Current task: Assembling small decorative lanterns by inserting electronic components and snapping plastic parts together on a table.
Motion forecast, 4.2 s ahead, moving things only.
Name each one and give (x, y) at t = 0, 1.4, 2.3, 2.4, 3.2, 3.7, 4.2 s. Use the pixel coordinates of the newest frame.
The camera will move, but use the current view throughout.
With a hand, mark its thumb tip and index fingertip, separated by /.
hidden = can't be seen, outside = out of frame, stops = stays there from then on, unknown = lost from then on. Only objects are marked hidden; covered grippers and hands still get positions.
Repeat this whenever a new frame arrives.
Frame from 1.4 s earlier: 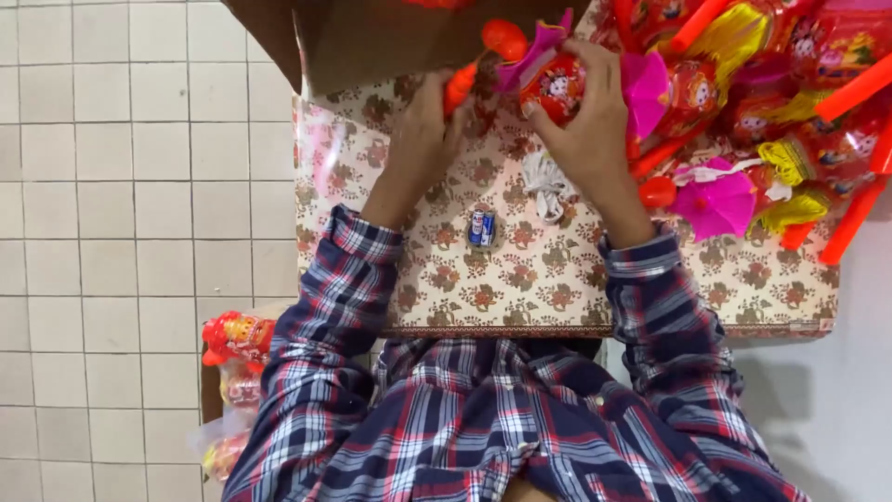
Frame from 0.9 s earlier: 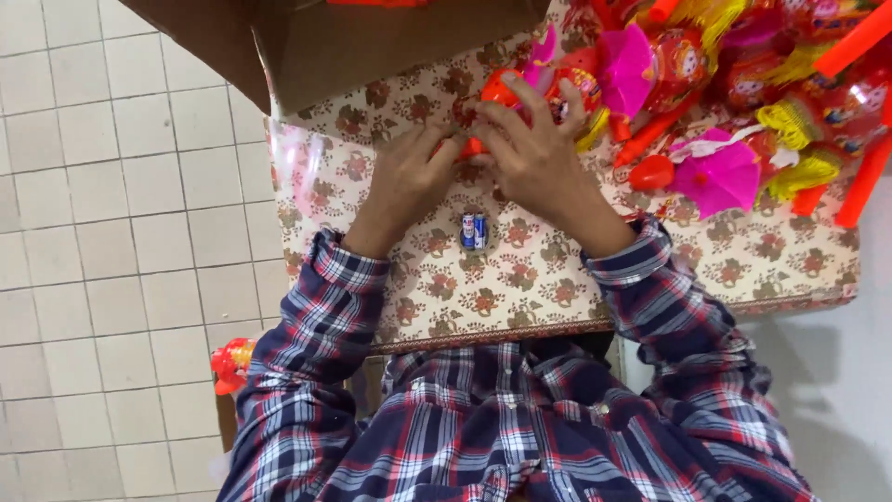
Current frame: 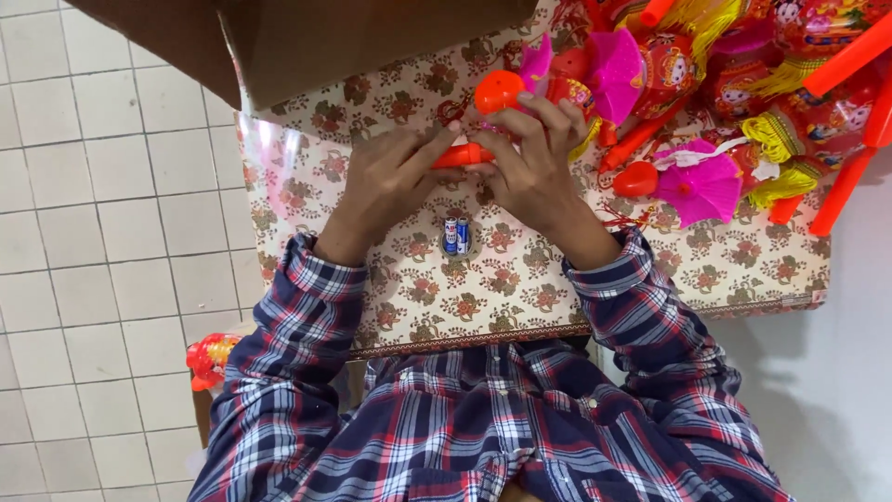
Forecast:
orange plastic handle tube: (443, 159) (446, 164) (433, 159) (437, 156) (445, 173) (448, 165) (448, 187)
blue and white AA battery: (450, 236) (450, 236) (450, 236) (450, 236) (456, 242) (489, 194) (486, 198)
blue and white AA battery: (463, 237) (463, 237) (463, 237) (463, 237) (456, 223) (496, 168) (485, 180)
left hand: (463, 167)/(462, 130) (462, 176)/(463, 147) (457, 171)/(446, 145) (459, 166)/(453, 138) (463, 188)/(464, 155) (460, 173)/(467, 152) (477, 199)/(472, 172)
right hand: (466, 171)/(483, 136) (464, 167)/(474, 141) (469, 156)/(474, 142) (468, 163)/(470, 151) (448, 230)/(452, 215) (507, 183)/(508, 165) (499, 184)/(495, 165)

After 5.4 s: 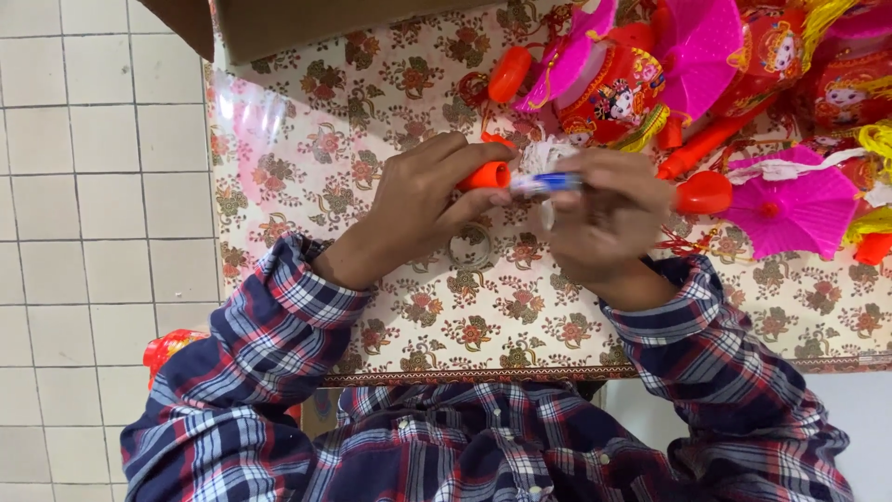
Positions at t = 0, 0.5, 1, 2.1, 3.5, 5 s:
orange plastic handle tube: (482, 177) (482, 181) (462, 182) (440, 165) (454, 181) (429, 189)
small orange handle cap: (498, 141) (498, 141) (491, 155) (485, 172) (471, 210) (471, 210)
blue and white AA battery: (546, 183) hidden hidden (470, 158) (532, 199) (457, 185)
left hand: (509, 199)/(509, 158) (509, 207)/(501, 159) (496, 185)/(470, 176) (469, 182)/(463, 163) (461, 186)/(474, 178) (453, 211)/(431, 192)
right hand: (562, 193)/(584, 177) (537, 213)/(503, 184) (513, 163)/(487, 144) (489, 185)/(490, 152) (524, 205)/(540, 152) (497, 207)/(467, 186)

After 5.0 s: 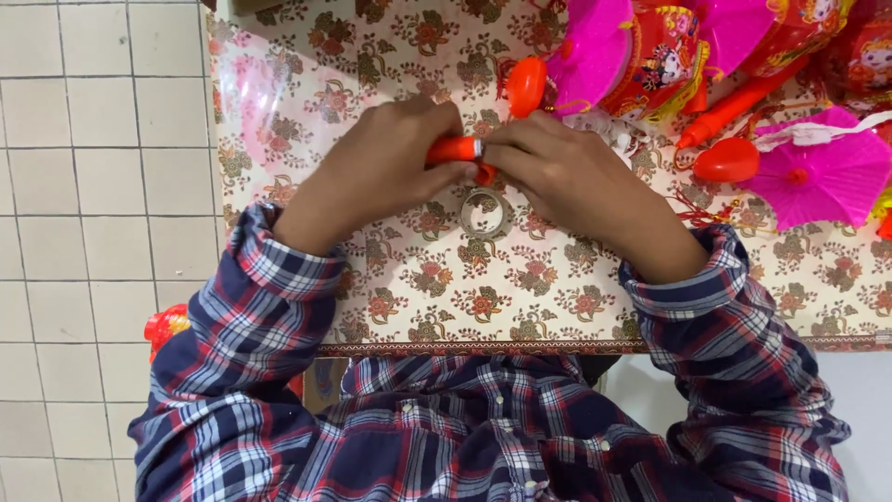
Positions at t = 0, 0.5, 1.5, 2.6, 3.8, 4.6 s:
orange plastic handle tube: (446, 151) (455, 143) (475, 146) (463, 143) (458, 157) (464, 143)
small orange handle cap: (484, 174) (488, 142) (500, 146) (506, 139) (503, 154) (515, 133)
left hand: (471, 175)/(448, 154) (484, 161)/(467, 147) (487, 149)/(488, 152) (491, 157)/(484, 122) (497, 169)/(483, 152) (499, 171)/(472, 124)
right hand: (515, 173)/(485, 149) (496, 148)/(490, 125) (510, 141)/(502, 125) (506, 148)/(507, 117) (508, 159)/(501, 140) (517, 139)/(516, 114)

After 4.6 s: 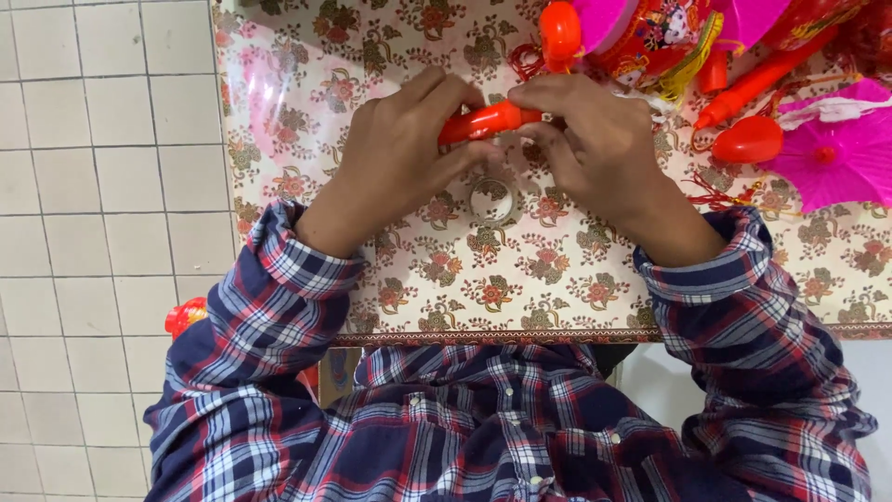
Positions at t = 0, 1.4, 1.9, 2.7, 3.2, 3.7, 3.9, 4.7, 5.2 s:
red lantern with pink umbrella top: (647, 31) (647, 31) (647, 31) (644, 19) (571, 2) (548, 33) (545, 36) (546, 31) (552, 31)
orange plastic handle tube: (467, 127) (479, 116) (479, 123) (441, 65) (425, 54) (419, 58) (419, 60) (432, 62) (427, 60)
small orange handle cap: (519, 114) (502, 124) (529, 116) (469, 22) outside outside outside outside outside
left hand: (503, 155)/(475, 107) (481, 119)/(481, 111) (509, 143)/(482, 97) (458, 75)/(443, 67) (407, 53)/(435, 6) (409, 52)/(455, 31) (406, 57)/(451, 27) (429, 60)/(468, 34) (419, 60)/(466, 63)
right hand: (521, 121)/(519, 95) (518, 125)/(512, 109) (525, 123)/(521, 102) (640, 52)/outside (564, 45)/outside (599, 51)/outside (597, 54)/outside (594, 48)/outside (597, 46)/outside

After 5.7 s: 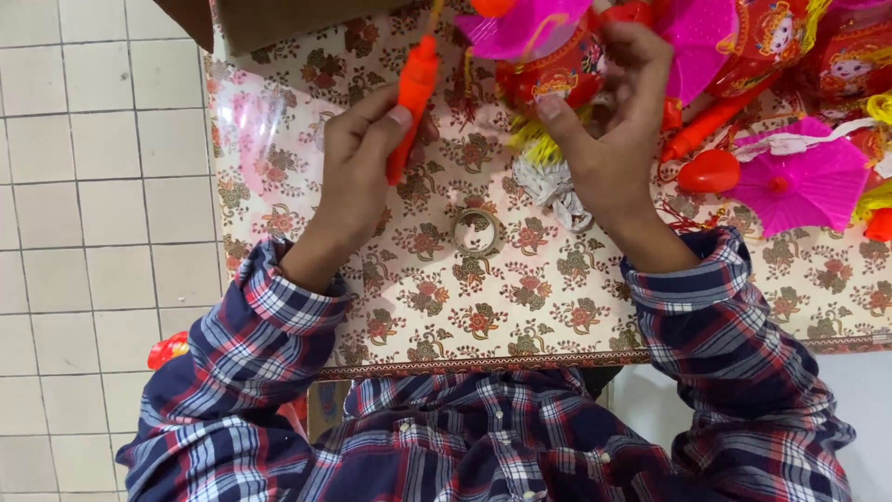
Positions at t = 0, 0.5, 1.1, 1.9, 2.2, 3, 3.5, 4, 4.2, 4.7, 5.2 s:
red lantern with pink umbrella top: (546, 56) (574, 50) (593, 54) stops
orange plastic handle tube: (407, 119) (445, 158) (466, 177) (453, 181) (459, 171) (465, 171) (460, 172) (462, 174) (462, 166) (450, 165) (463, 177)
small orange handle cap: (424, 57) (483, 146) (497, 175) (494, 175) (496, 168) (500, 163) (500, 166) (500, 166) (496, 165) (500, 155) hidden
blue and white AA battery: hidden hidden hidden hidden hidden hidden hidden hidden hidden (473, 158) (484, 176)
left hand: (401, 114)/(432, 96) (471, 170)/(451, 144) (469, 178)/(471, 164) (490, 231)/(457, 150) (479, 187)/(456, 153) (481, 184)/(463, 153) (478, 179)/(457, 153) (487, 201)/(460, 151) (472, 179)/(461, 150) (476, 180)/(465, 151) (482, 196)/(474, 159)
right hand: (546, 96)/(610, 31) (529, 112)/(564, 37) (477, 162)/(500, 166) (466, 197)/(499, 160) (476, 169)/(500, 153) (486, 183)/(508, 144) (491, 189)/(505, 144) (489, 187)/(505, 143) (478, 185)/(502, 144) (488, 156)/(492, 126) (482, 179)/(492, 157)

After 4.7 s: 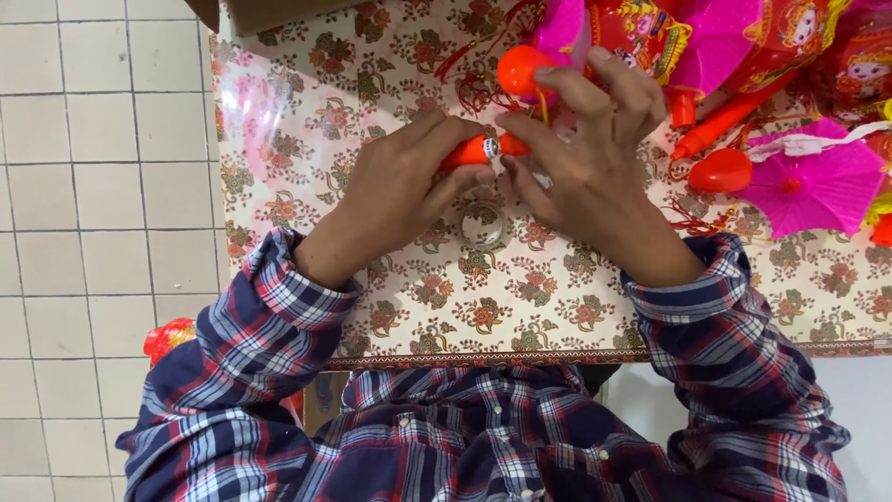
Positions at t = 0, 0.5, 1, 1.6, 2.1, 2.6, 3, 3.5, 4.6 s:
orange plastic handle tube: (463, 153) (475, 167) (454, 140) (423, 151) (413, 117) (433, 113) (441, 135) (463, 170) (476, 164)
small orange handle cap: (513, 145) hidden hidden (487, 175) (471, 167) (455, 158) (455, 158) (502, 175) (515, 161)
blue and white AA battery: (489, 146) (500, 166) (510, 210) (485, 223) stops
blue and white AA battery: hidden hidden hidden hidden hidden (519, 201) (501, 222) (493, 225) (493, 225)
left hand: (489, 170)/(478, 140) (494, 186)/(487, 149) (482, 150)/(469, 129) (497, 171)/(488, 154) (484, 138)/(494, 159) (435, 128)/(452, 82) (484, 166)/(437, 119) (499, 184)/(482, 177) (501, 185)/(483, 140)
right hand: (501, 147)/(506, 115) (495, 169)/(505, 147) (519, 201)/(526, 183) (496, 186)/(497, 152) (504, 168)/(504, 157) (539, 192)/(531, 190) (505, 214)/(514, 204) (489, 169)/(500, 150) (512, 162)/(517, 139)

